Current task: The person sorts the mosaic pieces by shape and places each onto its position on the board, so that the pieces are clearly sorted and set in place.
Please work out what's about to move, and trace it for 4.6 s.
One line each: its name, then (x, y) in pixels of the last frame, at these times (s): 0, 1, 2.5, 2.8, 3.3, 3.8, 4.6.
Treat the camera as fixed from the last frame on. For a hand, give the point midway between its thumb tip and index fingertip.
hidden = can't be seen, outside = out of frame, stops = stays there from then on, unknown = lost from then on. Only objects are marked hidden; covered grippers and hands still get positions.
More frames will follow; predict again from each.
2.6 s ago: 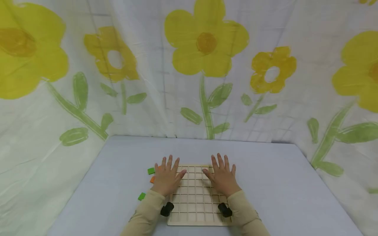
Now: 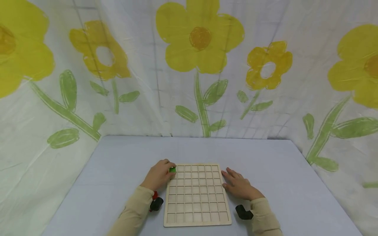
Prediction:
green square tile: (138, 198) (138, 198) (138, 198) (138, 198) (137, 196) (147, 183) (178, 173)
left hand: (173, 172) (174, 176) (138, 198) (138, 201) (137, 200) (147, 185) (177, 174)

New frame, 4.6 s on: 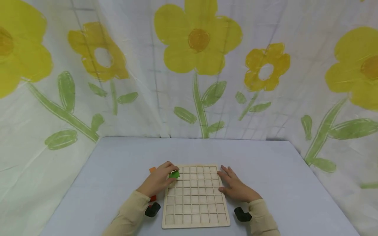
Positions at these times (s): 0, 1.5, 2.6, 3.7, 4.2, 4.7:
orange square tile: (148, 182) (148, 182) (148, 182) (148, 183) (148, 181) (163, 175)
left hand: (175, 176) (179, 177) (154, 167) (146, 186) (148, 183) (164, 177)

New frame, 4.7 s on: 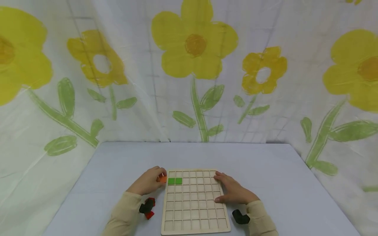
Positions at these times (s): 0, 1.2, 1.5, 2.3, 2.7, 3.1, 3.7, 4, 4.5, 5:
orange square tile: (162, 180) (186, 179) stops
orange square tile: (152, 175) (152, 175) (152, 175) (152, 175) (152, 175) (152, 175) (149, 177) (147, 178) (148, 175) (164, 172)
left hand: (163, 182) (186, 181) (185, 181) (176, 176) (153, 173) (148, 177) (148, 179) (145, 179) (147, 176) (162, 175)

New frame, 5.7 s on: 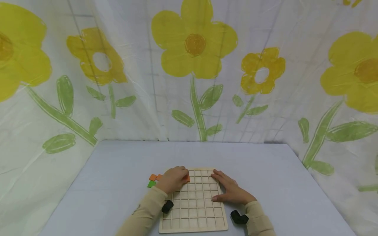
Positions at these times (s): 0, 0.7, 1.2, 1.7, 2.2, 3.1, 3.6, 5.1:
orange square tile: (153, 177) (153, 177) (153, 177) (153, 177) (153, 177) (154, 174) (169, 173) (198, 179)
left hand: (185, 180) (190, 181) (185, 176) (152, 174) (149, 178) (154, 175) (167, 176) (196, 181)

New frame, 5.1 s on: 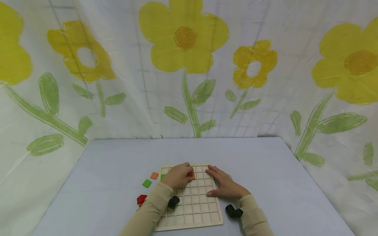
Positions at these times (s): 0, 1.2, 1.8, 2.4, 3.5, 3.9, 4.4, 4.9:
orange square tile: (154, 176) hidden (154, 175) (154, 176) (172, 169) (187, 171) (194, 173) (200, 174)
left hand: (190, 178) (172, 170) (152, 176) (151, 177) (173, 169) (186, 174) (193, 177) (199, 177)

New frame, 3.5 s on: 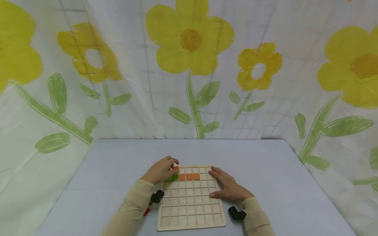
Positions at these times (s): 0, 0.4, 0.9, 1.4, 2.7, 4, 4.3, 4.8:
green square tile: (150, 182) (150, 182) (150, 182) (150, 182) (150, 182) (153, 178) (161, 171) (188, 170)
orange square tile: (175, 170) (190, 171) (197, 174) (203, 175) stops
left hand: (177, 169) (189, 174) (196, 178) (202, 178) (188, 167) (153, 178) (160, 172) (188, 173)

